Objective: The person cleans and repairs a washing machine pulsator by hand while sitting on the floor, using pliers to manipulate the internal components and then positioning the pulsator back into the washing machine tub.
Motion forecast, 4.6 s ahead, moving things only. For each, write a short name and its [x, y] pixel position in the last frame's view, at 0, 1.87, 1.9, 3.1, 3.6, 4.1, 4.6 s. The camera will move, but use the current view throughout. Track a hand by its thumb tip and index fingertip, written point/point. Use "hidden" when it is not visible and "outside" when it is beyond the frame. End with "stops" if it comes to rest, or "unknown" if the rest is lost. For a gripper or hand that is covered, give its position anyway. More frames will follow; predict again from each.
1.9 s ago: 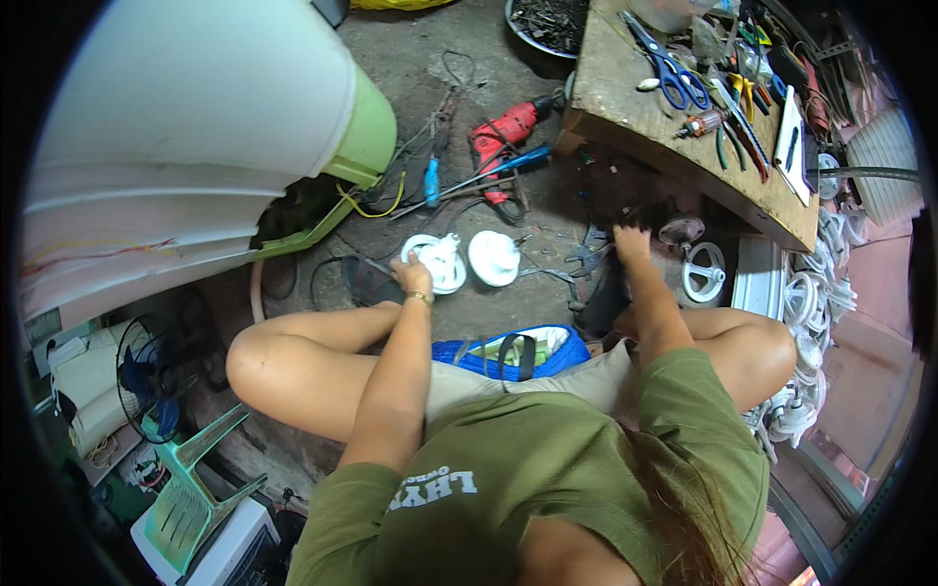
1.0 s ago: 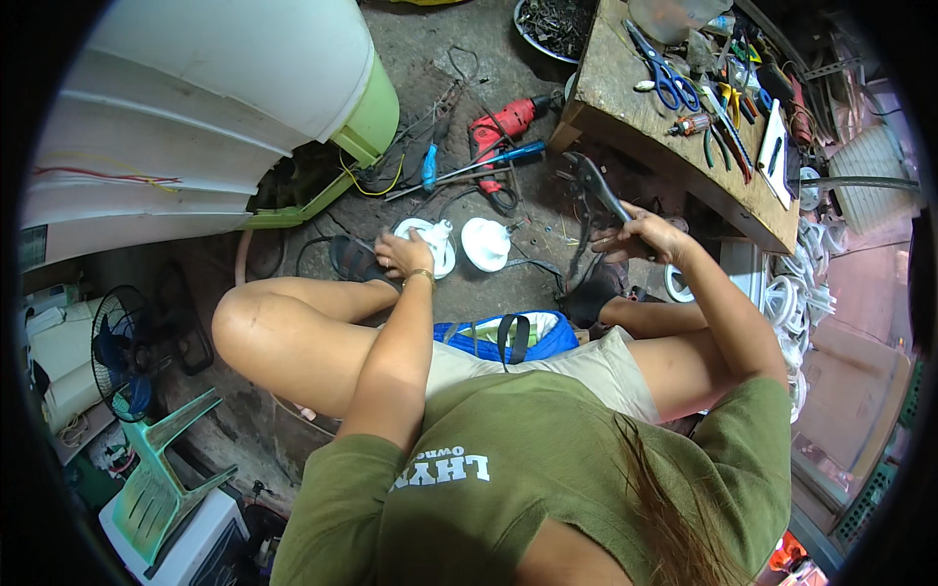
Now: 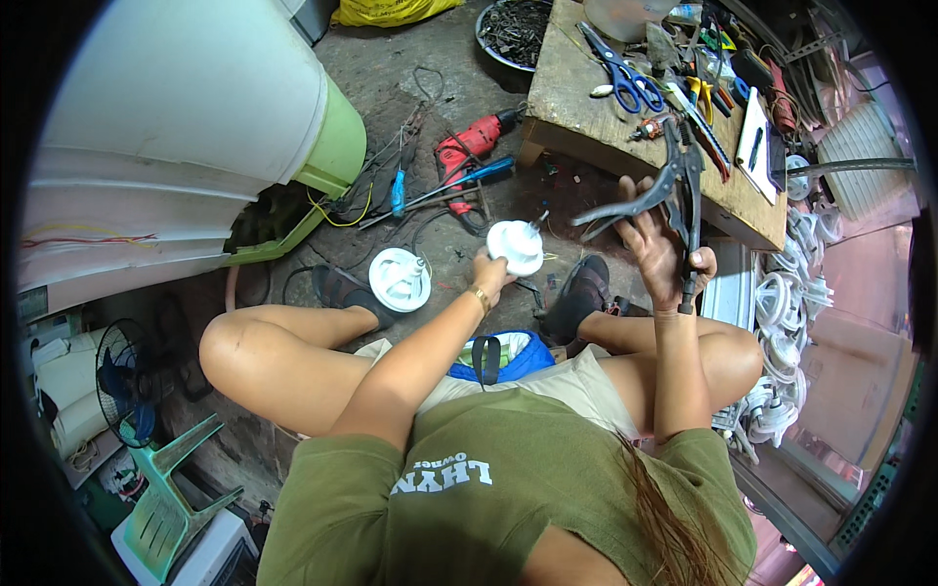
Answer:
white plastic gearbox with shaft: [514, 246] [524, 216] stops
metal locking pliers: [670, 190] [440, 267] [440, 267] [447, 267] [441, 255] [443, 267] [441, 255]
left hand: [505, 261]/[502, 246] [388, 277]/[378, 279] [389, 277]/[378, 279] [381, 269]/[373, 281] [373, 253]/[364, 256] [376, 264]/[370, 273] [377, 261]/[368, 271]
right hand: [699, 263]/[669, 176] [459, 305]/[444, 261] [459, 304]/[444, 260] [464, 292]/[467, 269] [457, 272]/[463, 261] [459, 287]/[462, 267] [458, 273]/[461, 251]

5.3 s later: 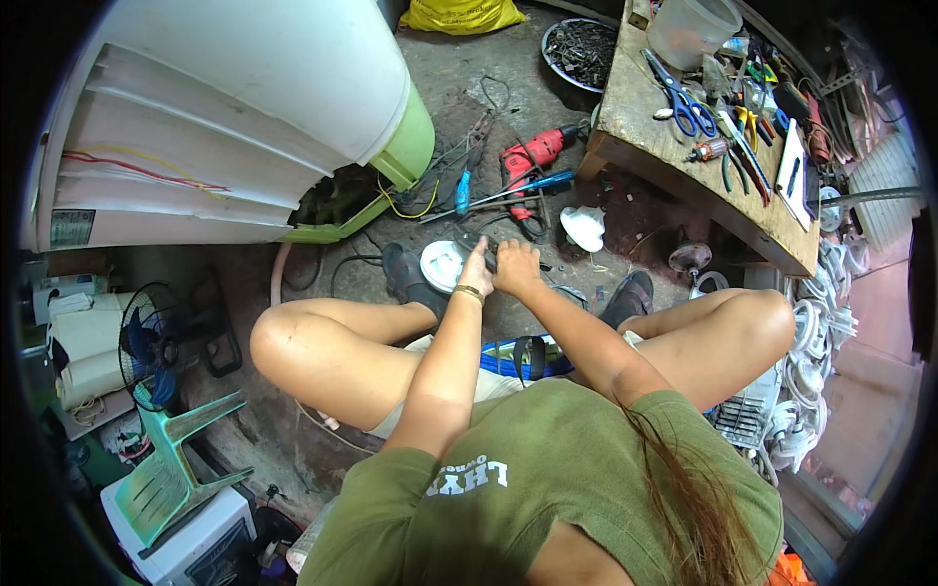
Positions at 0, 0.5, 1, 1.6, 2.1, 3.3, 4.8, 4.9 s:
left hand: [485, 233]/[501, 240] [482, 239]/[492, 244] [483, 237]/[494, 239] [470, 233]/[483, 241] [422, 254]/[418, 268] [488, 271]/[494, 283] [434, 266]/[418, 260] [431, 271]/[422, 262]
right hand: [499, 277]/[506, 246] [511, 279]/[512, 243] [501, 273]/[503, 244] [499, 279]/[502, 255] [506, 274]/[510, 258] [512, 260]/[516, 263] [497, 299]/[494, 254] [501, 299]/[496, 254]

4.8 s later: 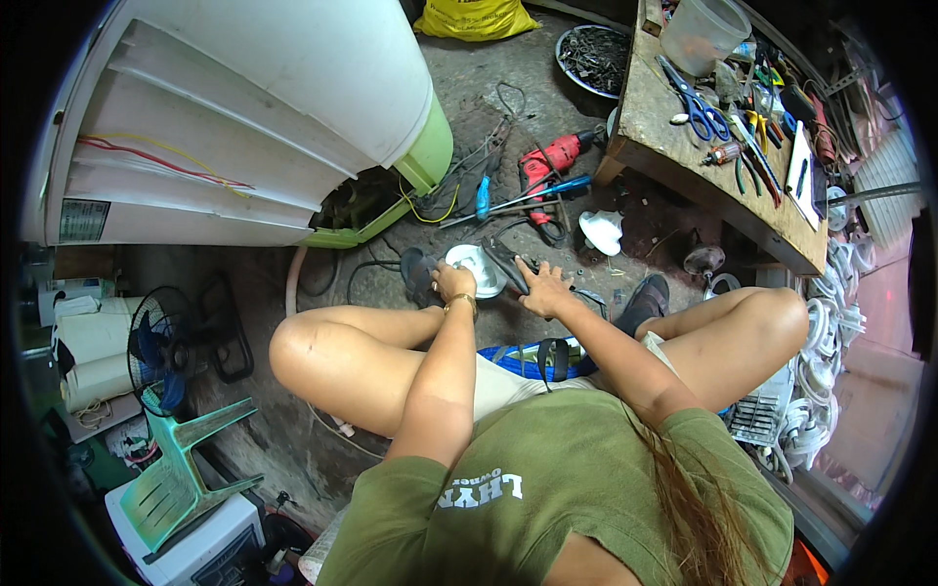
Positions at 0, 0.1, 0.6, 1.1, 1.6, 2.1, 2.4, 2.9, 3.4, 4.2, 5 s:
white plastic pulley wheel assembly: [473, 271] [474, 271] [483, 272] [486, 275] [480, 275] [480, 275] [480, 275] [480, 275] [480, 275] [479, 263] [448, 269]
left hand: [458, 268]/[442, 262] [455, 273]/[446, 264] [465, 278]/[452, 270] [476, 266]/[451, 270] [526, 251]/[545, 261] [519, 255]/[528, 262] [517, 254]/[526, 259] [518, 254]/[525, 259] [525, 253]/[529, 259] [456, 246]/[450, 254] [419, 247]/[420, 258]
right hand: [522, 302]/[519, 258] [526, 302]/[521, 257] [542, 289]/[546, 269] [539, 297]/[545, 274] [534, 288]/[539, 260] [538, 293]/[554, 273] [530, 295]/[548, 270] [534, 295]/[547, 276] [534, 296]/[548, 274] [532, 291]/[540, 274] [518, 278]/[516, 257]

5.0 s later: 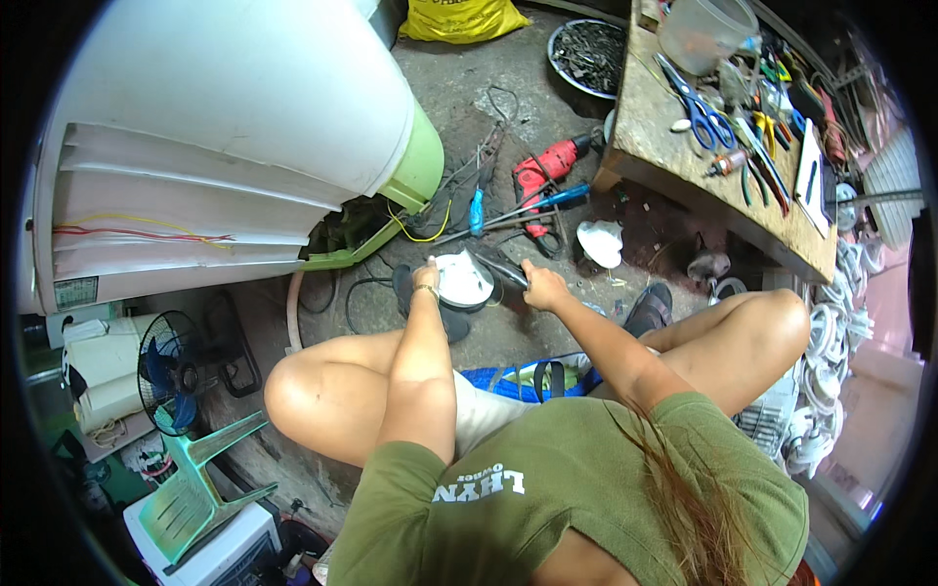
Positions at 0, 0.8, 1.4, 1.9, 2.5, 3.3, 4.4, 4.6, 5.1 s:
white plastic pulley wheel assembly: [462, 280] [474, 280] [468, 259] [454, 238] [505, 304] [528, 309] [519, 309] [520, 290] [548, 265]
metal locking pliers: [504, 270] [509, 274] [536, 227] [489, 280] [520, 277] [516, 273] [606, 301] stops
dirty brownish gearbox part: [708, 265] [708, 265] [708, 265] [708, 265] [708, 265] [708, 265] [708, 265] [713, 275] [724, 290]
left hand: [433, 256]/[435, 267] [449, 249]/[451, 260] [455, 216]/[454, 211] [432, 198]/[429, 194] [506, 259]/[500, 253] [486, 225]/[495, 232] [507, 292]/[499, 277] [498, 273]/[486, 259] [507, 251]/[500, 238]
right hand: [530, 293]/[528, 272] [537, 294]/[535, 281] [556, 205]/[595, 156] [458, 357]/[454, 347] [480, 210]/[478, 220] [494, 234]/[496, 237] [682, 265]/[693, 269] [701, 265]/[747, 263] [713, 284]/[747, 300]

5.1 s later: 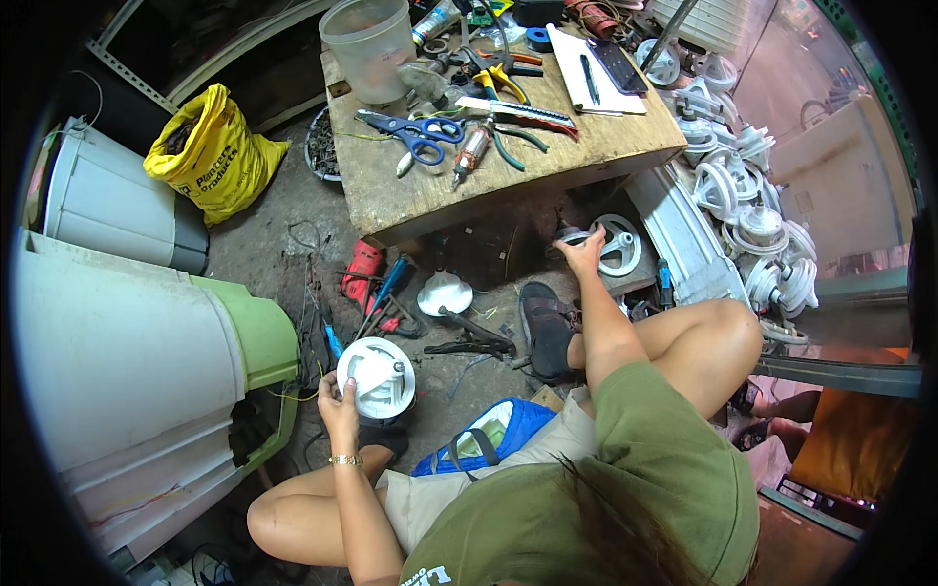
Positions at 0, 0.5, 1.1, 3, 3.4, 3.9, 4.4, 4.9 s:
white plastic pulley wheel assembly: [375, 377] [383, 393] [384, 379] [372, 386] [346, 391] [344, 410] [329, 399] [346, 475]
dirty brownish gearbox part: [573, 236] [602, 198] [581, 211] hidden hidden hidden hidden hidden
left hand: [352, 380]/[342, 373] [361, 397]/[352, 393] [365, 382]/[354, 377] [364, 378]/[350, 377] [336, 380]/[322, 376] [348, 388]/[343, 383] [338, 380]/[335, 377] [349, 396]/[360, 386]
right hand: [558, 241]/[602, 222] [597, 183]/[629, 203] [577, 229]/[592, 215] [651, 471]/[658, 453] [694, 394]/[700, 397] [349, 358]/[373, 349] [340, 350]/[362, 338] [329, 430]/[328, 415]

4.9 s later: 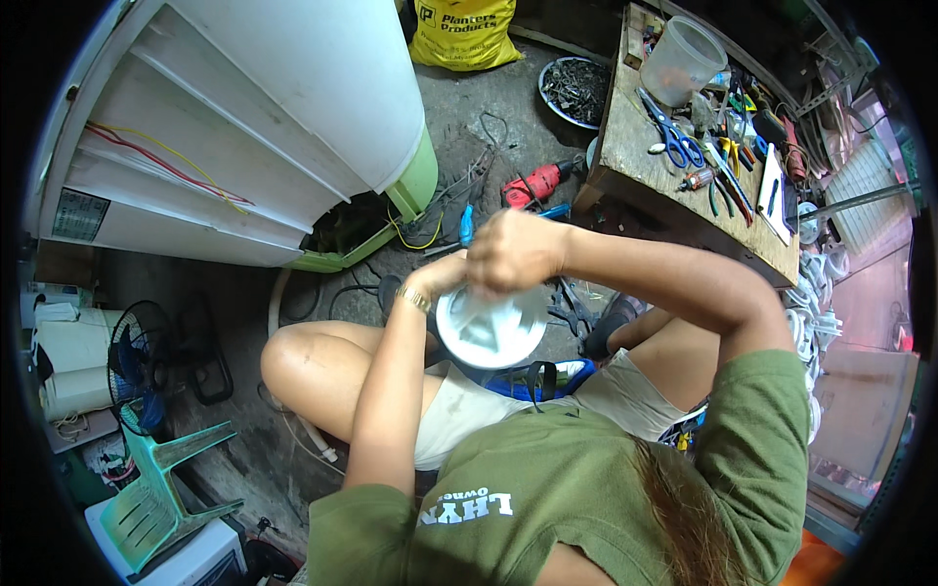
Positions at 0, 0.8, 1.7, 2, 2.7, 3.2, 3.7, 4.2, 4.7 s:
white plastic pulley wheel assembly: [491, 318] [475, 322] [459, 279] [456, 282] [450, 286] [461, 302] [450, 274] [469, 262] [468, 293]
metal locking pliers: [569, 309] [569, 309] [549, 318] [524, 310] [488, 283] [484, 286] [535, 303] [534, 333] [534, 333]
left hand: [493, 264]/[502, 264] [465, 257]/[477, 264] [454, 276]/[423, 263] [521, 272]/[542, 287] [450, 280]/[415, 284] [433, 283]/[434, 283] [437, 252]/[423, 247] [449, 245]/[433, 239] [444, 217]/[477, 250]
right hand: [487, 272]/[498, 260] [474, 270]/[481, 251] [558, 331]/[552, 308] [538, 304]/[528, 276] [504, 312]/[514, 271] [520, 305]/[497, 269] [552, 327]/[551, 292] [505, 242]/[515, 251] [490, 236]/[508, 229]

